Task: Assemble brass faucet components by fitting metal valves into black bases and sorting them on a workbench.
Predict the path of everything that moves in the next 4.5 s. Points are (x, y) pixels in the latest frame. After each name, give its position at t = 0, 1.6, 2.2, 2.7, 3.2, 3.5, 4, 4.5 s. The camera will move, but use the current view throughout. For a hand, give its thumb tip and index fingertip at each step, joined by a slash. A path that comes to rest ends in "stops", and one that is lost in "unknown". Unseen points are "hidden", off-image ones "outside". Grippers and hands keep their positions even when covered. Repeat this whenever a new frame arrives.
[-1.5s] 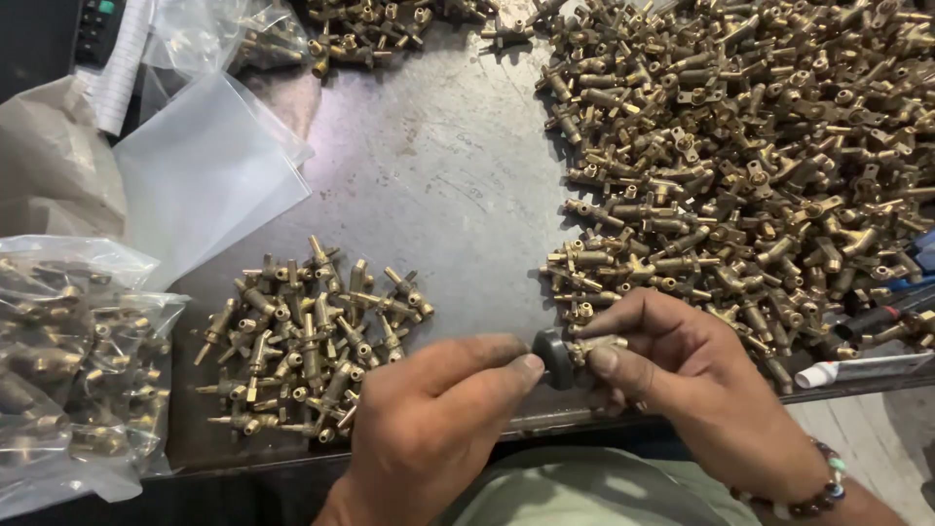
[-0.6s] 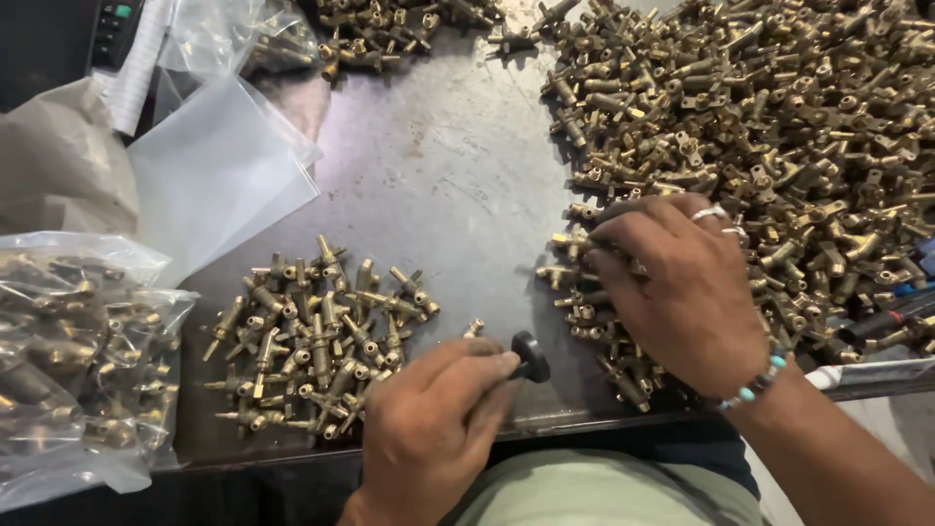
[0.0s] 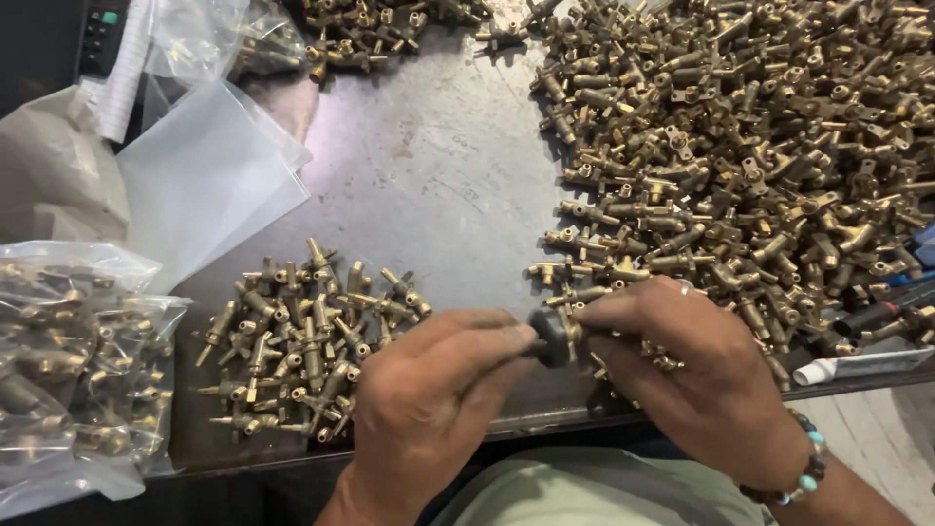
black round knob: (548, 338) (576, 392) (514, 296) (539, 304) (548, 334) (568, 345) (563, 341) (538, 353)
brass valve: (587, 330) (398, 225) stops
brass valve: (567, 273) (567, 273) (557, 256) (580, 299) (583, 330) (598, 347) (595, 340) hidden
left hand: (523, 361)/(522, 334) (541, 412)/(537, 384) (497, 328)/(490, 297) (512, 329)/(511, 302) (529, 360)/(528, 333) (542, 374)/(539, 346) (531, 360)/(535, 340) (515, 371)/(519, 354)
right hand: (601, 348)/(587, 315) (794, 476)/(735, 386) (541, 271)/(563, 244) (601, 264)/(588, 278) (588, 295)/(582, 320) (583, 301)/(579, 332) (598, 320)/(592, 359) (564, 236)/(563, 194)

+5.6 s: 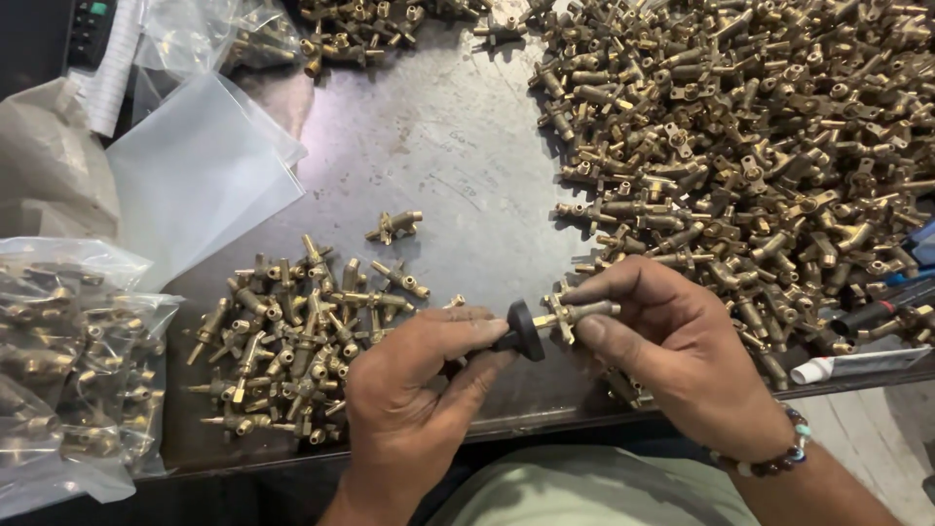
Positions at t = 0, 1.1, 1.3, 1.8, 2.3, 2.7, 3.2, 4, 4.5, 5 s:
black round knob: (523, 330) (513, 330) (528, 352) (529, 352) (527, 325) (527, 353) (518, 328) (506, 343) (543, 340) (563, 363)
brass valve: (576, 313) (601, 275) (396, 287) stops
brass valve: (590, 213) (590, 213) (588, 207) (582, 193) (578, 307) (564, 346) (606, 289) (427, 253) stops
brass valve: hidden hidden hidden hidden hidden (607, 273) (597, 274) (582, 275) (577, 336) (596, 365)
left hand: (503, 358)/(494, 326) (498, 358)/(491, 338) (503, 373)/(505, 356) (508, 380)/(504, 351) (508, 350)/(497, 322) (501, 364)/(504, 345) (497, 348)/(492, 332) (491, 365)/(483, 342) (521, 363)/(518, 332) (532, 381)/(534, 356)
right hand: (591, 323)/(577, 301) (595, 298)/(582, 279) (529, 280)/(518, 216) (570, 220)/(585, 208) (605, 316)/(590, 291) (587, 362)/(578, 335) (620, 299)/(610, 284) (594, 297)/(594, 274) (596, 355)/(587, 327) (610, 365)/(598, 351)

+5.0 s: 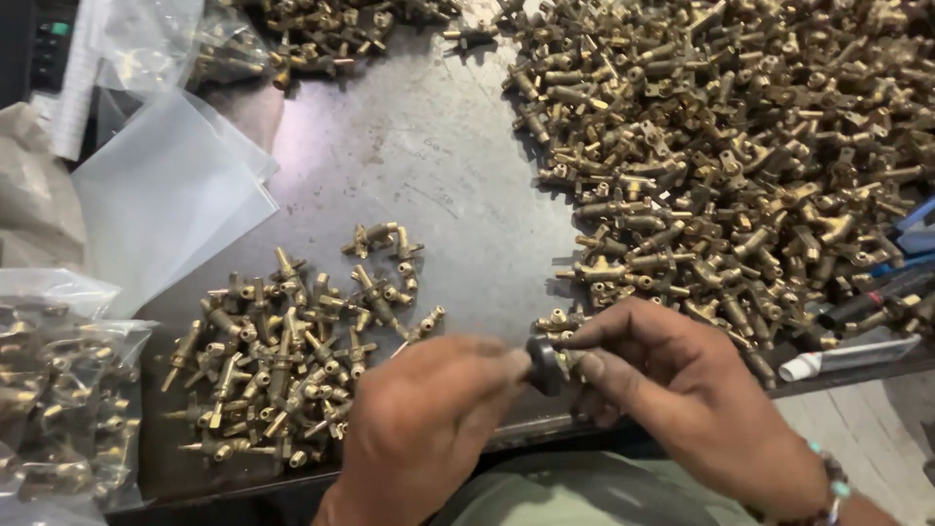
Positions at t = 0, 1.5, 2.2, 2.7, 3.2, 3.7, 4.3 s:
black round knob: (544, 365) (533, 387) (520, 368) (537, 352) (541, 335) (543, 339) (551, 362)
brass valve: hidden hidden (590, 293) (606, 321) (594, 328) (580, 341) (586, 363)
left hand: (513, 385)/(513, 360) (515, 409)/(509, 388) (502, 399)/(494, 366) (511, 381)/(502, 346) (517, 362)/(520, 334) (516, 362)/(520, 341) (513, 391)/(518, 367)
right hand: (594, 364)/(582, 349) (576, 345)/(585, 311) (617, 312)/(616, 291) (626, 335)/(608, 290) (616, 336)/(611, 310) (601, 364)/(599, 335) (590, 383)/(584, 362)

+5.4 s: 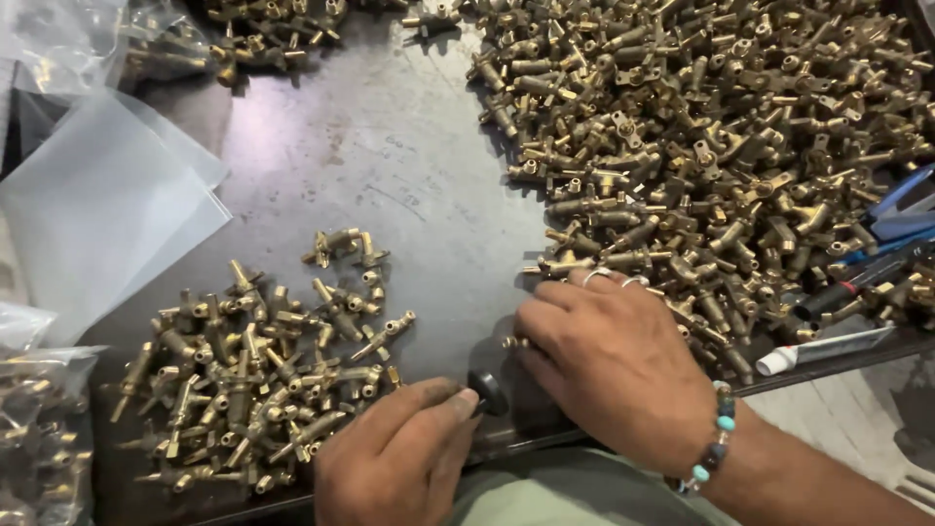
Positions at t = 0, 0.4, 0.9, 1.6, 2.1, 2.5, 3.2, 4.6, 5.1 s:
black round knob: (488, 392) (505, 371) (518, 372) (513, 384) (516, 378) (523, 376) (536, 394) (489, 378) (535, 361)
brass valve: (519, 343) (567, 346) (566, 369) (553, 375) (557, 370) (570, 374) (569, 388) hidden hidden
brass valve: (560, 267) (560, 267) (560, 267) (560, 267) (560, 267) (560, 267) (560, 267) (559, 273) (568, 352)
left hand: (472, 419)/(462, 399) (484, 402)/(471, 371) (492, 394)/(493, 370) (478, 411)/(488, 385) (480, 411)/(490, 385) (493, 407)/(495, 373) (501, 408)/(505, 391) (468, 404)/(459, 378) (510, 387)/(506, 356)
right hand: (522, 362)/(532, 334) (593, 349)/(590, 324) (590, 385)/(577, 357) (578, 392)/(569, 363) (578, 389)/(577, 361) (590, 389)/(590, 360) (581, 401)/(575, 378) (571, 294)/(564, 261) (587, 365)/(569, 331)

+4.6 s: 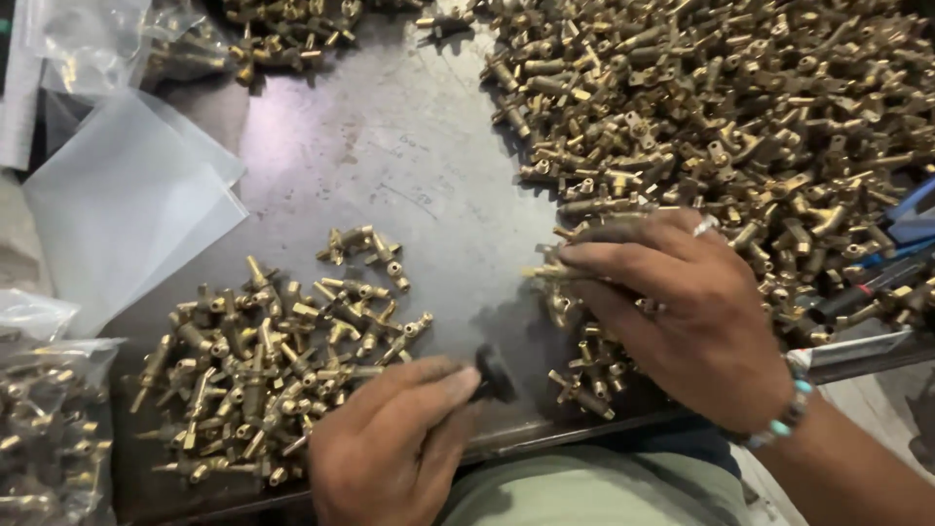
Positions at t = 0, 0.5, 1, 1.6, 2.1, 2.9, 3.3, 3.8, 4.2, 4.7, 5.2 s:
black round knob: (494, 376) (539, 359) (525, 355) (497, 379) (525, 340) (526, 360) (496, 390) (506, 345) (537, 359) (547, 363) (501, 395)
brass valve: (562, 272) (572, 349) (570, 338) (411, 293) stops
brass valve: hidden (531, 315) (531, 315) (524, 321) (576, 328) (574, 337) hidden hidden hidden hidden hidden
brass valve: hidden hidden hidden hidden hidden hidden (610, 257) (564, 314) (567, 355) (579, 360) hidden
left hand: (473, 402)/(463, 375) (514, 385)/(510, 353) (492, 383)/(494, 362) (484, 411)/(471, 384) (496, 363)/(495, 340) (496, 387)/(498, 374) (474, 417)/(469, 400) (480, 374)/(475, 345) (507, 376)/(506, 347) (508, 387)/(518, 366) (480, 426)/(474, 406)
right hand: (574, 293)/(567, 260) (591, 363)/(573, 329) (601, 335)/(580, 318) (539, 344)/(552, 326) (600, 329)/(577, 318) (583, 330)/(574, 346) (572, 276)/(585, 242) (581, 329)/(573, 300) (573, 372)/(557, 337) (593, 357)/(576, 352) (535, 250)/(565, 222)

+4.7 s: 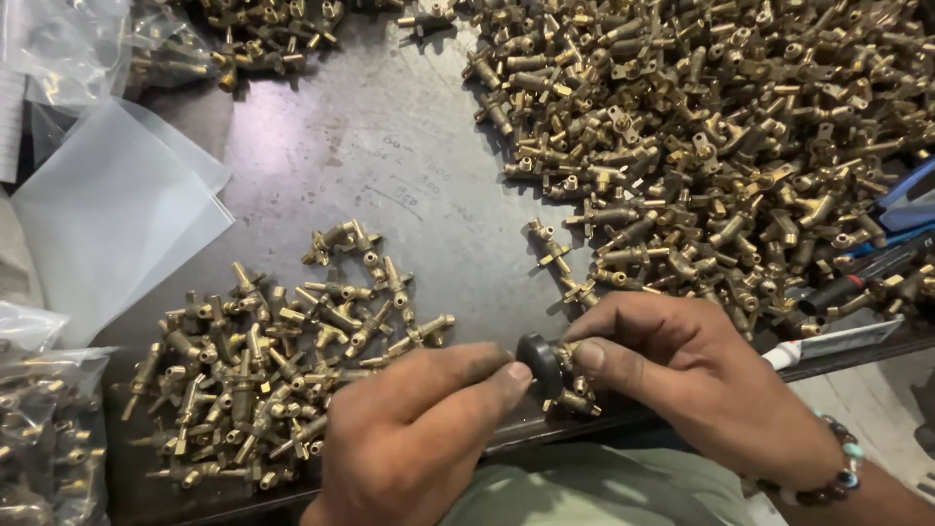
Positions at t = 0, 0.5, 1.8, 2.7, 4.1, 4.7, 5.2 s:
black round knob: (539, 364) (495, 396) (522, 357) (467, 339) (519, 388) (366, 329) (472, 345)
brass valve: (552, 253) (557, 241) (560, 345) (467, 412) stops
brass valve: (571, 400) (571, 400) (571, 400) (548, 371) (551, 382) (456, 332) hidden
brass valve: hidden hidden hidden hidden (556, 316) (538, 320) (525, 323)
left hand: (500, 388)/(509, 368) (474, 428)/(468, 408) (491, 381)/(491, 358) (452, 366)/(436, 340) (492, 395)/(496, 378) (382, 369)/(349, 353) (449, 375)/(436, 349)
right hand: (588, 355)/(571, 350) (529, 247)/(558, 217) (576, 360)/(567, 333) (554, 394)/(562, 366) (564, 402)/(556, 374) (541, 372)/(528, 301) (526, 345)/(537, 318)

